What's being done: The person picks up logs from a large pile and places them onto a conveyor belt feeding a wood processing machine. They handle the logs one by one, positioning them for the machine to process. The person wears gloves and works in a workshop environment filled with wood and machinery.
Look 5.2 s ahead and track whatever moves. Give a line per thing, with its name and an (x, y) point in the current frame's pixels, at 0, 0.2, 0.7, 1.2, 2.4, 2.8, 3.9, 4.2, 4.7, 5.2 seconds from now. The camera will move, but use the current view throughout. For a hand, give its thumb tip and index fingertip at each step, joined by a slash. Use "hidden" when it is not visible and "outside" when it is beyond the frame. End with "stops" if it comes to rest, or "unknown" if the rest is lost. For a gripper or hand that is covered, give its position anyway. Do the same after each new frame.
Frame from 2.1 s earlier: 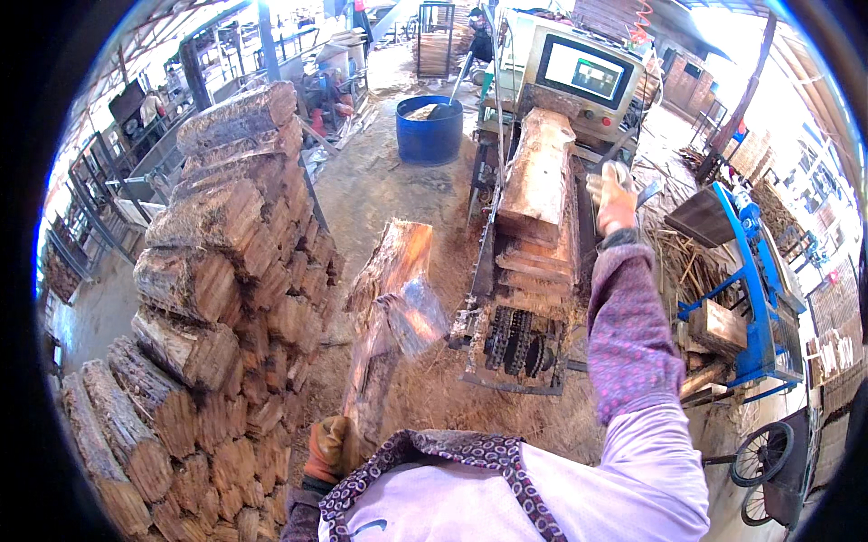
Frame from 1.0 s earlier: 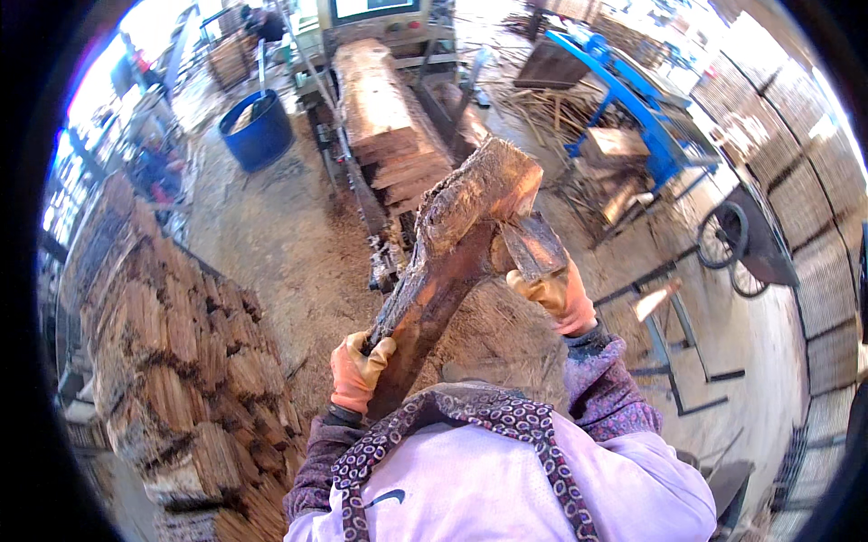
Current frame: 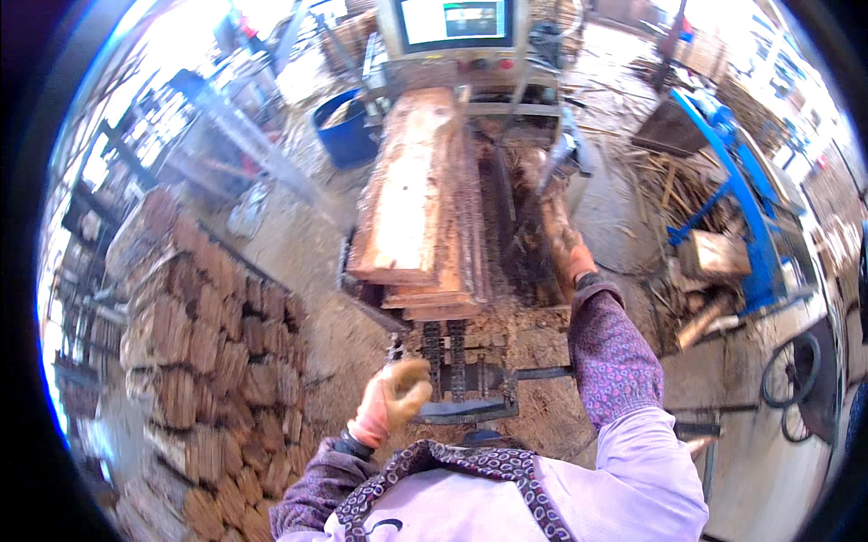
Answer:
pale sawn slab: (411, 183) (411, 183) (410, 185) (412, 161) (687, 537) (543, 432) (408, 184) stops
left hand: (422, 381)/(419, 361) (357, 326)/(339, 293) (341, 328)/(331, 300) (341, 253)/(379, 249) (559, 536)/(644, 439) (477, 466)/(494, 478) (329, 359)/(336, 328) (321, 442)/(331, 443) (337, 515)/(337, 506) (226, 496)/(228, 488)
right hand: (555, 239)/(561, 227) (534, 251)/(545, 231) (390, 271)/(436, 208) (412, 214)/(451, 161) outside (526, 455)/(530, 441) (441, 233)/(470, 192) (420, 294)/(447, 257) (319, 434)/(302, 408) (201, 449)/(193, 427)

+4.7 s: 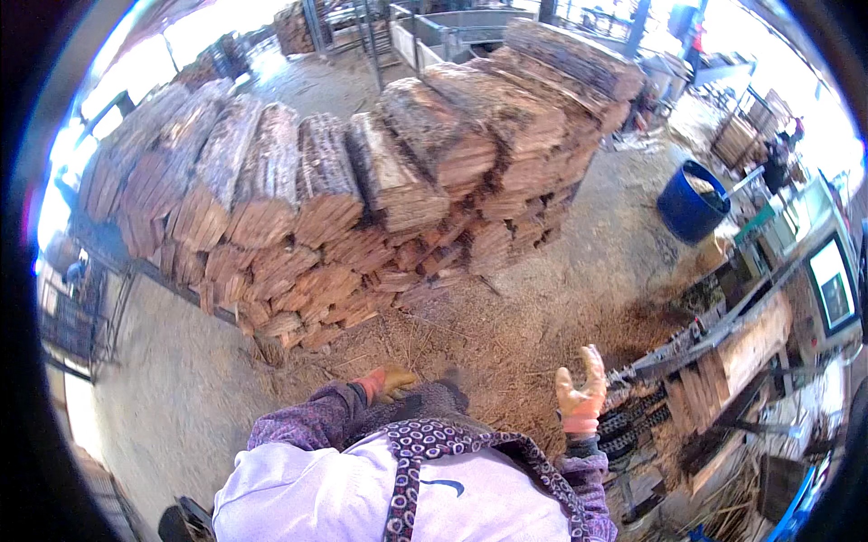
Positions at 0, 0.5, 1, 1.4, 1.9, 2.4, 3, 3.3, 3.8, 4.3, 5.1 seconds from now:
rough brown bark log: (495, 108) (495, 108) (495, 108) (486, 126) (462, 131) (482, 200) (718, 358) (772, 347) (758, 327) stops
flat-sawn log with bark edges: hidden hidden hidden hidden (510, 115) (510, 115) (510, 115) (510, 115) (510, 115) (489, 101) (587, 195)
left hand: (411, 383)/(416, 376) (378, 257)/(384, 254) (413, 170)/(428, 169) (469, 104)/(457, 102) (454, 103)/(441, 102) (435, 220)/(463, 228) (669, 330)/(686, 345) (734, 372)/(745, 337) (495, 186)/(507, 194) (516, 157)/(522, 155) (546, 196)/(569, 201)
right hand: (564, 370)/(588, 347) (433, 217)/(448, 198) (552, 129)/(561, 122) (552, 113)/(552, 112) (510, 137)/(524, 124) (494, 208)/(515, 188) (648, 425)/(674, 412) (797, 352)/(786, 343) (598, 198)/(627, 162) (518, 136)/(524, 111) (608, 296)/(641, 290)

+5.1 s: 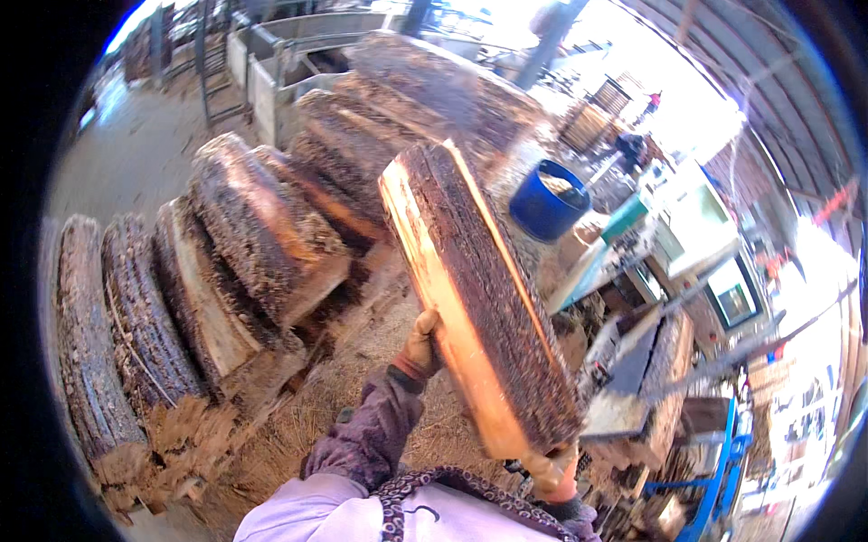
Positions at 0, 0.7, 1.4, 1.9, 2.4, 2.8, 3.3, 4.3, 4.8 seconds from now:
flat-sawn log with bark edges: (475, 298) (701, 398) (677, 364) (677, 364) (677, 364) hidden hidden hidden hidden
bundle of rough bark slabs: (448, 84) (448, 84) (448, 84) (444, 122) (599, 265) (784, 437) (681, 363) (679, 373) (679, 373)
thin reddish bark slab: hidden hidden hidden (437, 109) (578, 276) (790, 417) (559, 346) (236, 247) (236, 247)
bundle of pale-topped slabs: hidden hidden hidden (506, 121) (506, 121) (506, 121) (506, 121) (428, 119) (400, 167)
left hand: (424, 311)/(449, 303) (703, 453)/(713, 405) (444, 109)/(425, 99) (430, 92)/(449, 103) (558, 342)/(553, 298) (753, 466)/(771, 392) (547, 367)/(548, 347) (430, 103)/(411, 108) (329, 162)/(356, 144)
right hand: (535, 443)/(559, 409) (725, 421)/(712, 410) (562, 138)/(570, 120) (510, 163)/(503, 150) (574, 375)/(578, 353) (715, 498)/(727, 477) (714, 387)/(708, 388) (488, 151)/(518, 128) (487, 242)/(473, 218)

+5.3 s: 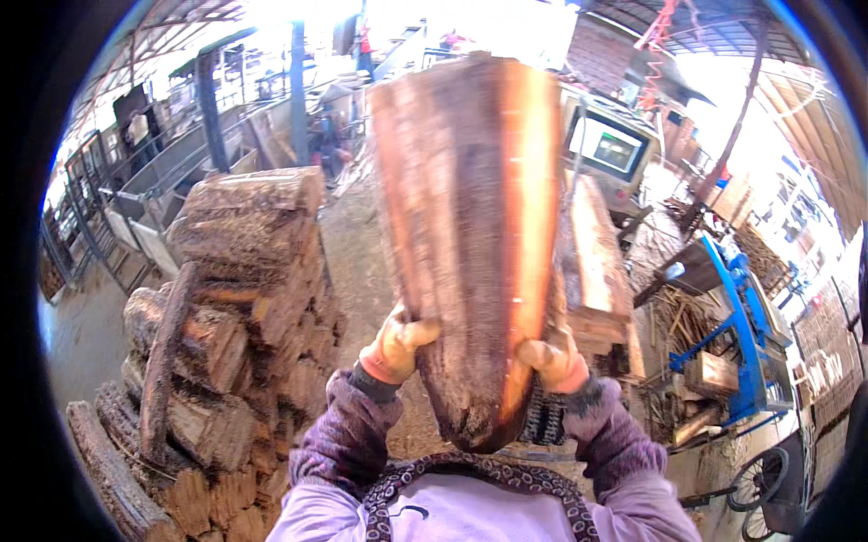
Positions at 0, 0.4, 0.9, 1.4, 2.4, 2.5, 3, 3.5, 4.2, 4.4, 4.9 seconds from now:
bundle of pale-topped slabs: (461, 251) (612, 227) (588, 230) (588, 230) (588, 230) (588, 230) (588, 230) hidden hidden hidden hidden
dark slab with orange stripe: (526, 244) (657, 218) (651, 276) (303, 258) (164, 361) (164, 361) (164, 361) (164, 361) (164, 361) (162, 352) (156, 330)
ridged tan split log: (247, 194) (247, 194) (247, 194) (247, 194) (230, 205) (230, 208) (324, 283) (615, 220) (544, 205) stops
left hand: (428, 318)/(445, 288) (659, 222)/(643, 169) (649, 300)/(637, 254) (302, 274)/(296, 249) (266, 217)/(244, 204) (257, 214)/(237, 206) (288, 286)/(320, 276) (610, 177)/(600, 159) (276, 232)/(261, 209) (198, 267)/(182, 247) (199, 274)/(183, 255)
right hand: (517, 343)/(548, 271) (663, 205)/(647, 212) (675, 296)/(665, 294) (455, 368)/(450, 314) (283, 221)/(294, 203) (274, 225)/(282, 203) (397, 334)/(403, 286) (628, 337)/(658, 281) (492, 205)/(511, 143) (364, 218)/(370, 200) (305, 191)/(307, 184)

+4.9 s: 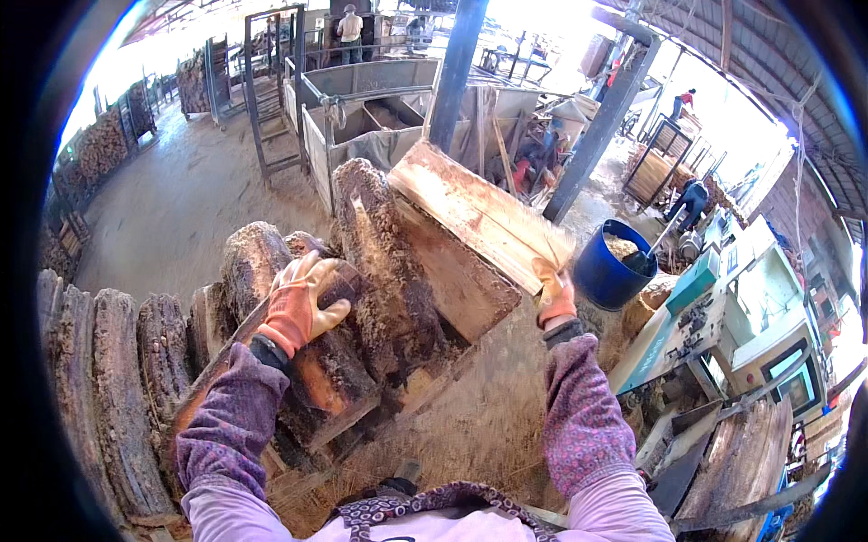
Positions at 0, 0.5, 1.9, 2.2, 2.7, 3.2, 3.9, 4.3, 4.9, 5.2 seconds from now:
dark slab with orange stripe: (251, 346) (280, 348) (280, 348) (280, 348) (280, 348) (280, 348) hidden hidden hidden hidden
pale wide-grained slab: (481, 217) (501, 470) (771, 516) hidden outside (243, 355) (241, 399) (259, 399) stops
bark slab with pale knot patch: (384, 264) (384, 264) (384, 264) (384, 264) (384, 264) (384, 264) (392, 266) (420, 296) (586, 507) (652, 493)
left hand: (347, 303)/(334, 257) (441, 377)/(484, 355) (675, 503)/(678, 493) outside outside (228, 358)/(226, 317) (284, 400)/(247, 351) (362, 471)/(343, 417) (559, 522)/(575, 520) outside
right hand: (537, 265)/(540, 253) outside/(548, 541) (763, 528)/(768, 522) unknown

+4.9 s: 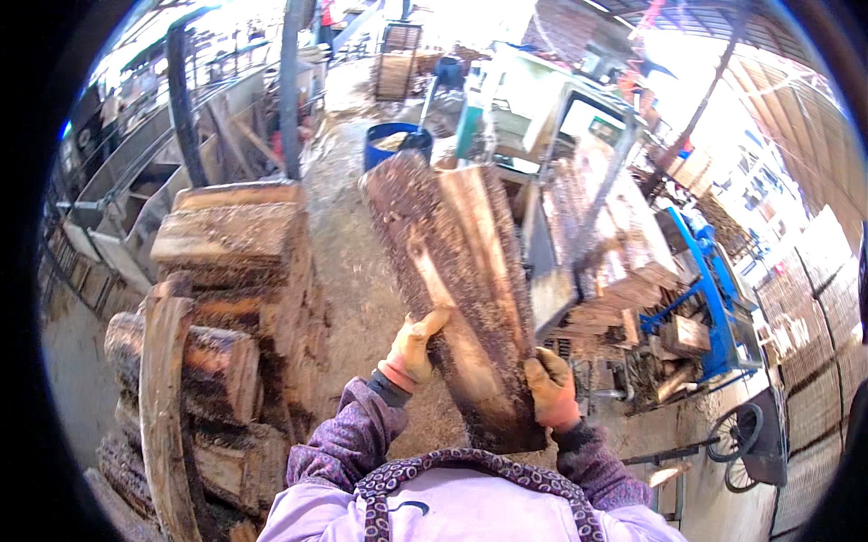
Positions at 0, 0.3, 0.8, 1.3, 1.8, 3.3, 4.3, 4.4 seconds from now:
bark slab with pale knot patch: (437, 291) (466, 233) (154, 366) (151, 400) stops
pale streaked slab with bark edges: (491, 264) (676, 233) (579, 199) (610, 190) (604, 207) (610, 199) stops
left hand: (427, 317)/(445, 311) (483, 294)/(489, 283) (227, 372)/(223, 352) (655, 282)/(657, 237) (650, 259)/(653, 236) (427, 474)/(415, 451) (198, 485)/(206, 452) (196, 484)/(206, 450)
right hand: (531, 361)/(529, 350) (709, 305)/(717, 285) (617, 207)/(613, 204) (647, 196)/(622, 201) (652, 216)/(631, 213) (671, 250)/(682, 231) (244, 315)/(235, 287) (247, 321)/(236, 289)

